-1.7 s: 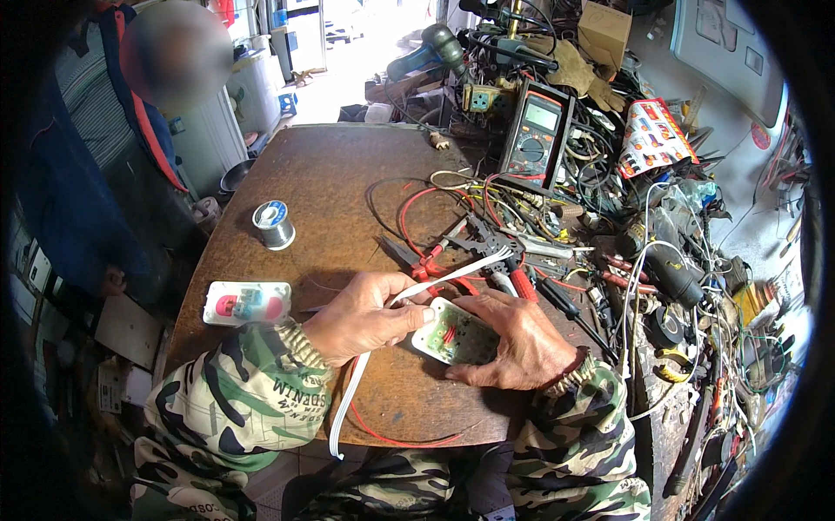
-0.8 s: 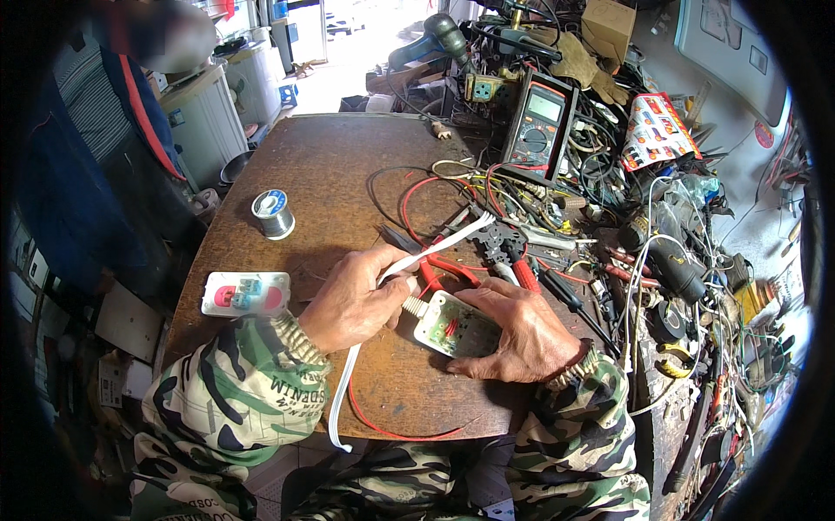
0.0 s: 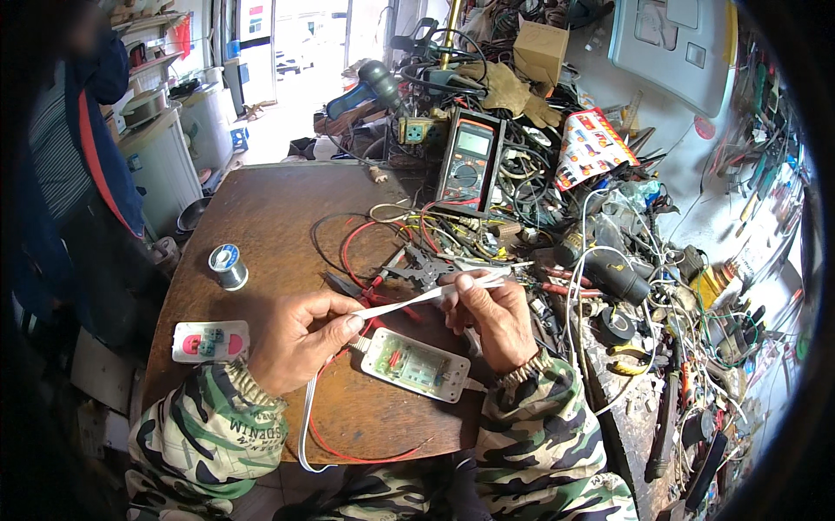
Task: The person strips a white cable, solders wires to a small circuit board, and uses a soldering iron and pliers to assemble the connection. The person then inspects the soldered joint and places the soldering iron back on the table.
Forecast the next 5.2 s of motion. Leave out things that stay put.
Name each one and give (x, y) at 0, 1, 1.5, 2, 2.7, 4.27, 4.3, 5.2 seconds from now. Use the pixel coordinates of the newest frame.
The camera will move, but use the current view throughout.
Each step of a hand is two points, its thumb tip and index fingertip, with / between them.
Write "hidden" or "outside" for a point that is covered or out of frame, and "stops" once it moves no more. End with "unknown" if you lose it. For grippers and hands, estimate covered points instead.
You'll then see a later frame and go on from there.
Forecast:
white flat cable: (355, 317) (400, 370) (420, 376) (440, 389) (428, 385) (315, 335) (316, 335) (325, 334)
solder wire spool: (228, 267) (228, 267) (228, 267) (228, 267) (308, 225) (329, 212) stops
white cover with pink and teal buttons: (210, 343) (210, 343) (210, 343) (210, 343) hidden (218, 343) (218, 343) (336, 255)
left hand: (358, 320)/(363, 320) (400, 396)/(410, 403) (404, 496)/(418, 478) (370, 422)/(365, 361) (306, 239)/(295, 206) (219, 362)/(206, 321) (219, 363)/(206, 321) (330, 268)/(317, 239)
right hand: (461, 280)/(444, 296) (438, 345)/(423, 338) (483, 295)/(476, 284) (493, 283)/(485, 270) (479, 288)/(473, 276) (456, 298)/(453, 290) (456, 296)/(453, 288) (448, 300)/(443, 292)

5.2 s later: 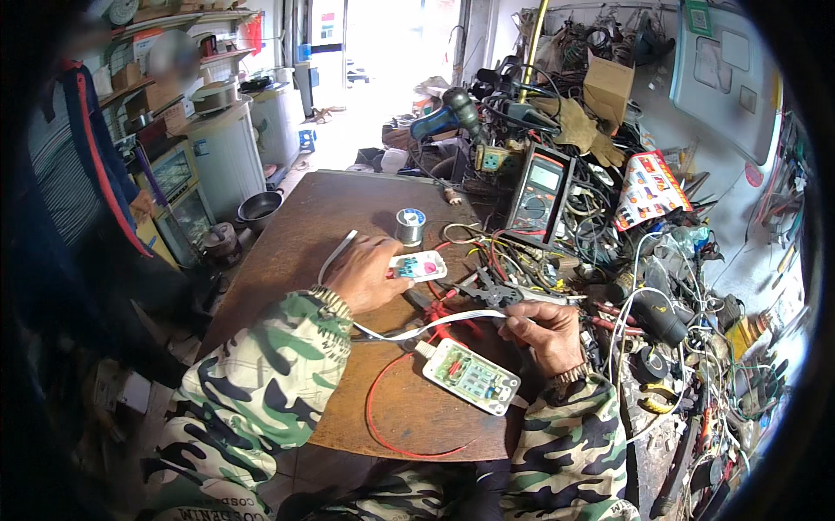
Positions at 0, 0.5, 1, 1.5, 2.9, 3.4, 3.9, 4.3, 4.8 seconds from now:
white flat cable: (391, 337) (350, 329) (343, 331) (342, 327) (334, 314) (323, 309) (323, 315) (318, 324) (320, 325)
left hand: (406, 278)/(396, 250) (453, 366)/(456, 346) (446, 357)/(452, 346) (445, 354)/(450, 349) (427, 344)/(428, 346) (431, 335)/(428, 340) (433, 328)/(433, 330) (431, 320)/(432, 326) (429, 305)/(436, 315)
right hand: (509, 322)/(506, 314) (483, 370)/(471, 354) (483, 358)/(477, 351) (482, 358)/(482, 352) (483, 371)/(486, 362) outside/(565, 515) (649, 510)/(662, 501) (540, 378)/(545, 370) (506, 338)/(530, 333)

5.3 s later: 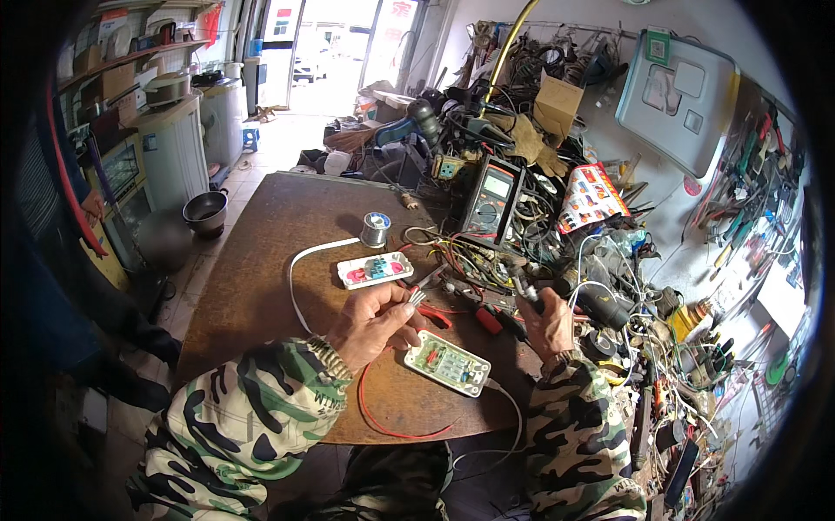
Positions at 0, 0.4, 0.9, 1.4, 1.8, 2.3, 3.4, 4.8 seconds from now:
white flat cable: (304, 324) (305, 325) (315, 323) (314, 329) (318, 330) (321, 331) (320, 332) (310, 341)
metal wire stripper pliers: (527, 289) (554, 249) (521, 266) (517, 349) (478, 373) (473, 376) (467, 376) (461, 371)
left hand: (411, 306)/(415, 310) (406, 300)/(413, 304) (427, 325)/(432, 323) (425, 321)/(430, 320) (423, 335)/(428, 327) (424, 338)/(432, 332) (425, 338)/(436, 333) (416, 327)/(420, 299)
right hand: (518, 299)/(534, 307) (550, 286)/(540, 310) (492, 335)/(476, 291) (493, 378)/(520, 337) (479, 407)/(510, 373) (469, 412)/(502, 373) (461, 413)/(493, 376) (462, 410)/(487, 380)

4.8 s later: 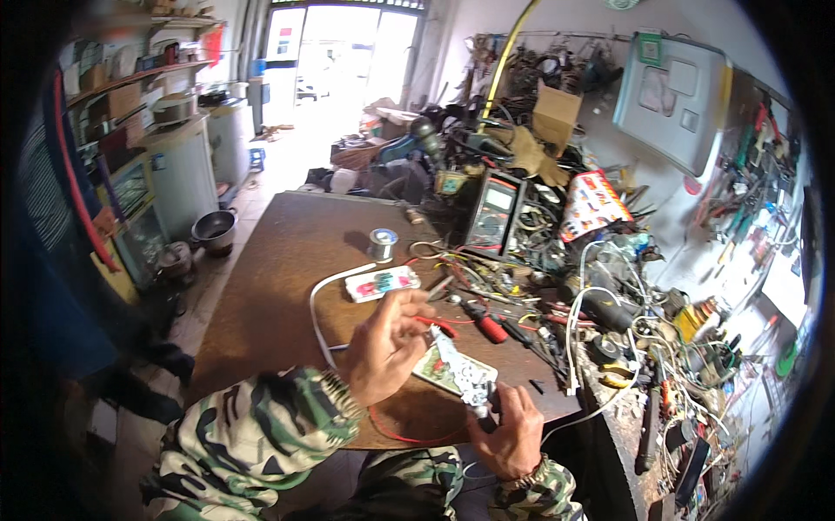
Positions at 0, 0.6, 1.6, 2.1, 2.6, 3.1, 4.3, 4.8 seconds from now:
white flat cable: (325, 352) (329, 352) (337, 365) (332, 350) stops
metal wire stripper pliers: (470, 379) (476, 383) (473, 402) (498, 387) (510, 357) (504, 386) (475, 392) (469, 389)
left hand: (426, 338)/(430, 311) (440, 355)/(445, 347) (459, 372)/(416, 370) (419, 326)/(438, 333) (437, 344)/(445, 332) (433, 338)/(437, 328) (434, 345)/(437, 338) (433, 348)/(439, 342)
right hand: (471, 418)/(496, 388) (478, 419)/(502, 387) (458, 423)/(466, 409) (476, 414)/(484, 400) (472, 391)/(477, 379) (480, 414)/(488, 398) (472, 425)/(497, 393) (466, 428)/(495, 392)

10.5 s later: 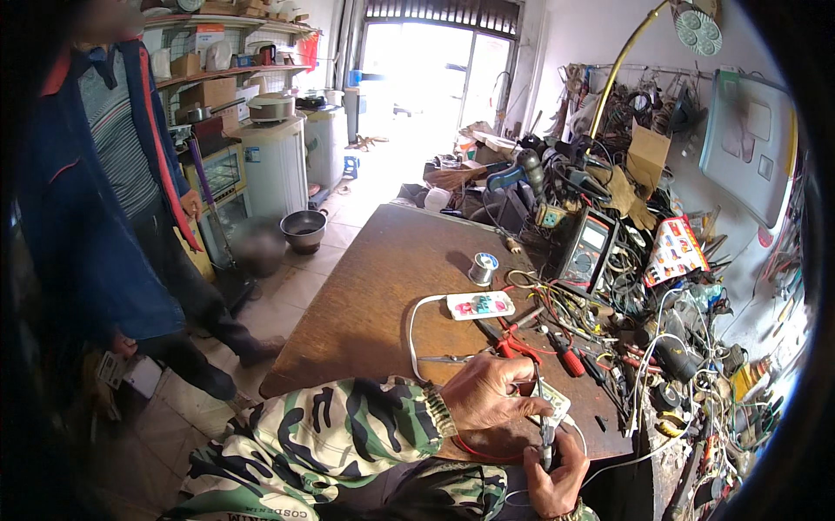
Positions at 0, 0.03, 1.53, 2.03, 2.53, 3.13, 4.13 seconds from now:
metal wire stripper pliers: (547, 432) (547, 431) (541, 415) (532, 417) (528, 423) (539, 416) (537, 417)
left hand: (542, 408)/(532, 389) (541, 408)/(529, 389) (517, 358)/(517, 354) (519, 356)/(519, 349) (517, 369)/(515, 356) (515, 356)/(519, 358) (517, 361)/(520, 361)
right hand: (535, 447)/(550, 423) (535, 448)/(552, 422) (524, 446)/(542, 427) (521, 452)/(557, 423) (526, 460)/(568, 424) (526, 454)/(562, 423) (526, 453)/(560, 424)

